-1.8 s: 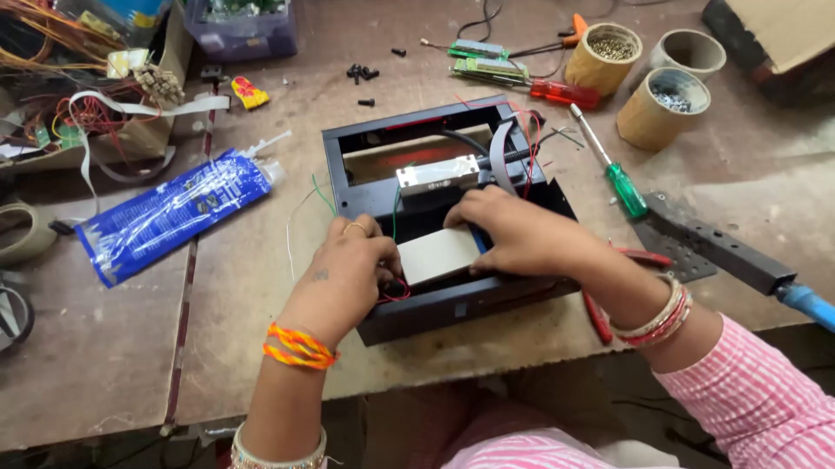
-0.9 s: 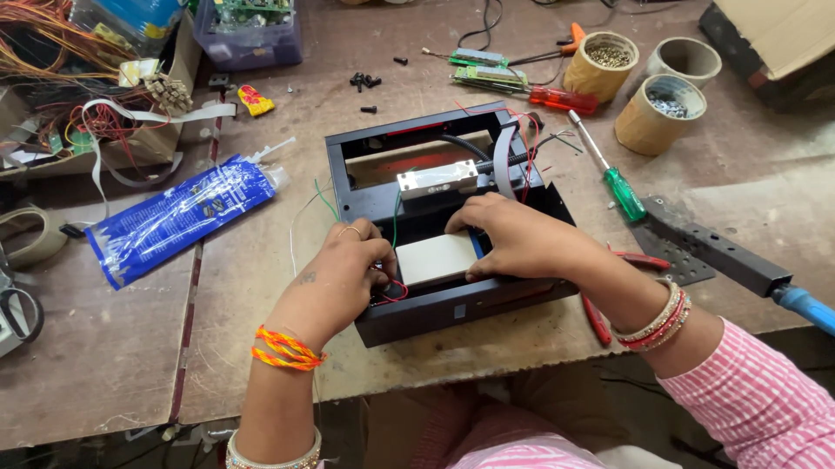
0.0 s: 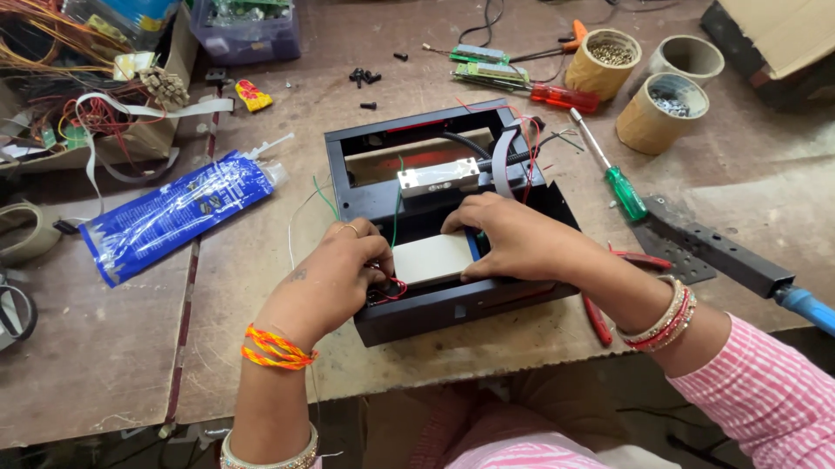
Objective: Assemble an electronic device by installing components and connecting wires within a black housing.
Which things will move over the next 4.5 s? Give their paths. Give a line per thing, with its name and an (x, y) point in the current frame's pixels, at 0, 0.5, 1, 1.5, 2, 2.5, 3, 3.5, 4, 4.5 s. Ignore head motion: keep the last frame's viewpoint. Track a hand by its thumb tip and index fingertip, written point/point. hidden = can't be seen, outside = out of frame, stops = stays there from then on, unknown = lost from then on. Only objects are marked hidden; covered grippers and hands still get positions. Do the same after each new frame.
black metal housing: (447, 228) (447, 228) (450, 223) (459, 219) (453, 211) (451, 185) (459, 216) (456, 216) (466, 218) (455, 222)
white battery with blue end: (436, 258) (437, 259) (455, 261) (484, 265) (448, 242) stops
left hand: (373, 271)/(384, 272) (383, 272)/(393, 264) (436, 278)/(437, 246) (469, 247)/(463, 228) (509, 287)/(474, 271) (467, 253)/(448, 239) (457, 306)/(455, 285) (464, 305)/(454, 284) (471, 302)/(462, 287) (446, 230)/(443, 227)
right hand: (469, 278)/(447, 237) (470, 279)/(448, 234) (567, 223)/(553, 175) (582, 171)/(576, 158) (599, 157)/(585, 145) (547, 205)/(542, 187) (549, 112)/(543, 106) (445, 165)/(439, 155) (456, 153)/(454, 149) (466, 99)/(463, 106)

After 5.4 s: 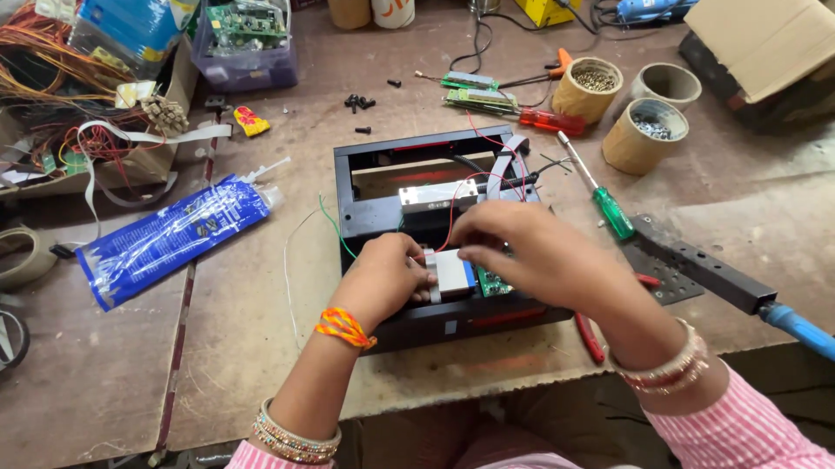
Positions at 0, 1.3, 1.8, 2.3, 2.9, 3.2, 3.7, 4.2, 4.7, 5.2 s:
silver metal clamp strip: (432, 276) (424, 275) (417, 272) (429, 264) (440, 250) (445, 254) (431, 261) (441, 229) (462, 268) (440, 269)
left hand: (433, 276)/(424, 266) (436, 299)/(430, 261) (413, 285)/(415, 250) (418, 259)/(411, 239) (428, 247)/(435, 252) (437, 253)/(440, 258) (430, 261)/(424, 278) (424, 267)/(433, 261) (417, 279)/(418, 260) (433, 276)/(423, 267)
right hand: (466, 251)/(460, 231) (523, 173)/(535, 130) (463, 288)/(423, 280) (452, 283)/(442, 268) (453, 266)/(448, 244) (451, 269)/(458, 250) (439, 278)/(439, 260) (454, 218)/(432, 179) (444, 246)/(430, 238) (443, 257)/(428, 248)

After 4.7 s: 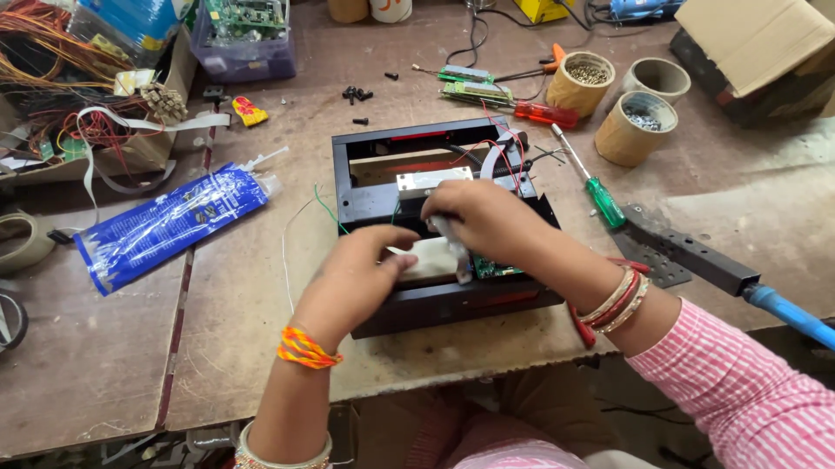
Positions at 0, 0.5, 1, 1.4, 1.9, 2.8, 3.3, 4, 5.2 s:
silver metal clamp strip: (455, 248) (433, 249) (431, 255) (430, 254) (429, 257) (439, 260) stops
left hand: (411, 256)/(412, 238) (426, 253)/(417, 245) (415, 251)/(409, 237) (418, 245)/(407, 236) (416, 245)/(405, 239) (404, 220)/(401, 221) (411, 198)/(411, 200) (395, 209)/(395, 208) (395, 217)/(400, 210)
right hand: (437, 225)/(424, 216) (436, 237)/(422, 229) (450, 274)/(418, 234) (446, 279)/(417, 232) (446, 281)/(414, 232) (566, 87)/(563, 79) (631, 42)/(637, 37) (633, 69)/(637, 61) (491, 319)/(498, 284)

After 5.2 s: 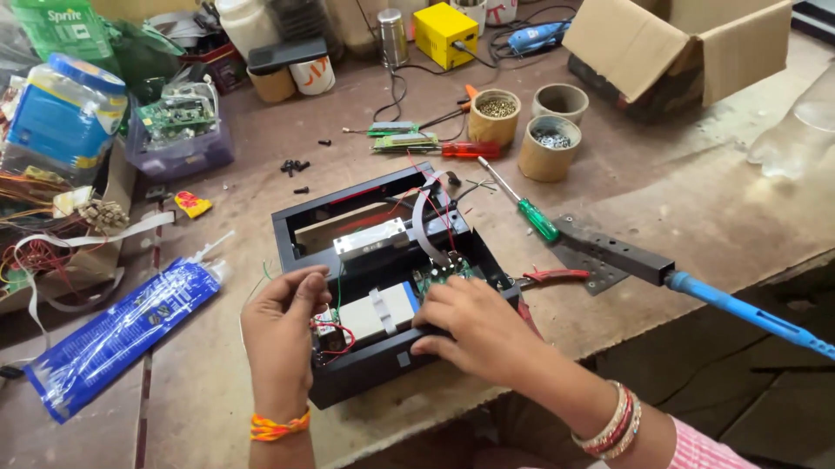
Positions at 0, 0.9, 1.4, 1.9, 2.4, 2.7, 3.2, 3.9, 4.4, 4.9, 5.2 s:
black metal housing: (391, 280) (394, 283) (395, 284) (389, 298) (400, 309) (409, 308) (408, 311) (409, 313) (415, 313) stops
silver metal clamp strip: (382, 311) (382, 311) (382, 311) (382, 311) (393, 324) (403, 322) (411, 314) (419, 304) (409, 303) stops
left hand: (317, 278)/(322, 270) (268, 315)/(271, 307) (315, 314)/(323, 299) (321, 339)/(334, 346) (335, 348)/(347, 353) (347, 349)/(355, 348) (365, 365)/(364, 341) (359, 337)/(365, 319) (359, 352)/(363, 343) (361, 337)/(365, 318) (357, 340)/(365, 333)
right hand: (416, 355)/(418, 321) (431, 356)/(421, 332) (440, 348)/(430, 324) (438, 351)/(429, 323) (385, 313)/(371, 287) (382, 329)/(364, 304) (396, 327)/(377, 293) (399, 315)/(382, 288) (393, 306)/(381, 288) stops

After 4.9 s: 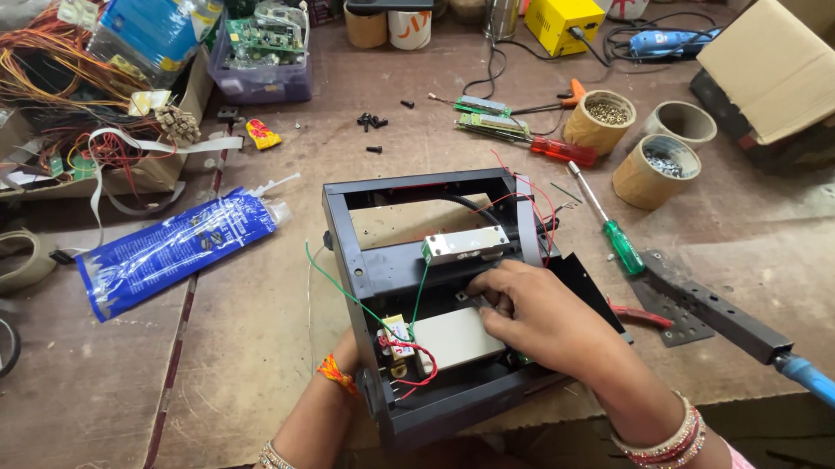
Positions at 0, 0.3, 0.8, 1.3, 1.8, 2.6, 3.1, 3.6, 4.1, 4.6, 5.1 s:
black metal housing: (462, 302) (461, 301) (461, 299) (465, 298) (461, 298) (463, 290) (462, 290) (457, 296) (477, 283) stops
silver metal clamp strip: (480, 305) (480, 302) (481, 300) (490, 307) (487, 317) (483, 323) (480, 328) (479, 331) (496, 320) (494, 320) (529, 307)
left hand: (406, 318)/(413, 299) (398, 317)/(405, 312) (411, 319)/(418, 302) (396, 359)/(399, 338) (392, 359)/(395, 342) (391, 308)/(398, 316) (387, 299)/(396, 304) (360, 278)/(398, 280) (375, 255)/(423, 264) (363, 247)/(428, 252) (362, 240)/(425, 245)
right hand: (482, 316)/(475, 293) (481, 312)/(475, 290) (482, 310)/(475, 289) (485, 312)/(477, 292) (478, 313)/(468, 295) (462, 303)/(460, 291) (465, 312)/(454, 293) (462, 313)/(458, 293) (494, 314)/(482, 285) (483, 317)/(495, 306) (529, 214)/(539, 215)

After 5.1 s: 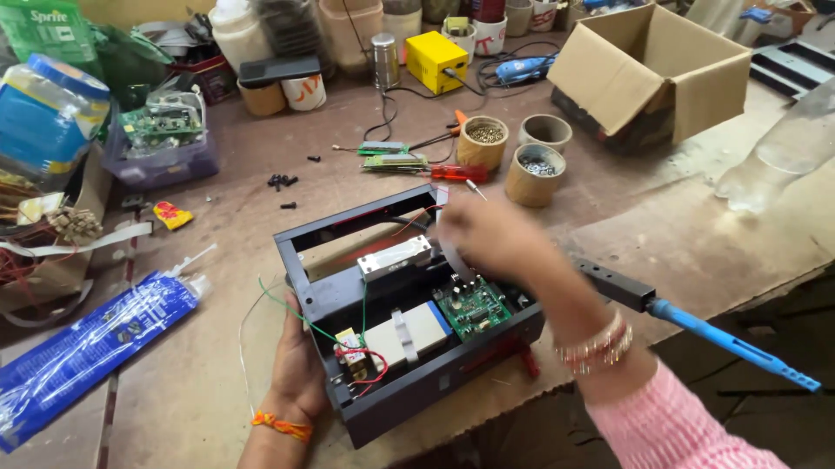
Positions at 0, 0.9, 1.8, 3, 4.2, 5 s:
black metal housing: (407, 306) (427, 281) (434, 276) (430, 279) (419, 275) (432, 275)
left hand: (288, 292)/(352, 283) (320, 265)/(369, 261) (323, 262)/(379, 261) (325, 263)/(376, 262) (313, 271)/(357, 259) (319, 266)/(364, 255)
right hand: (436, 234)/(447, 234) (537, 148)/(539, 144) (430, 272)/(423, 268) (435, 281)/(424, 282) (517, 122)/(520, 117) (488, 119)/(493, 110)

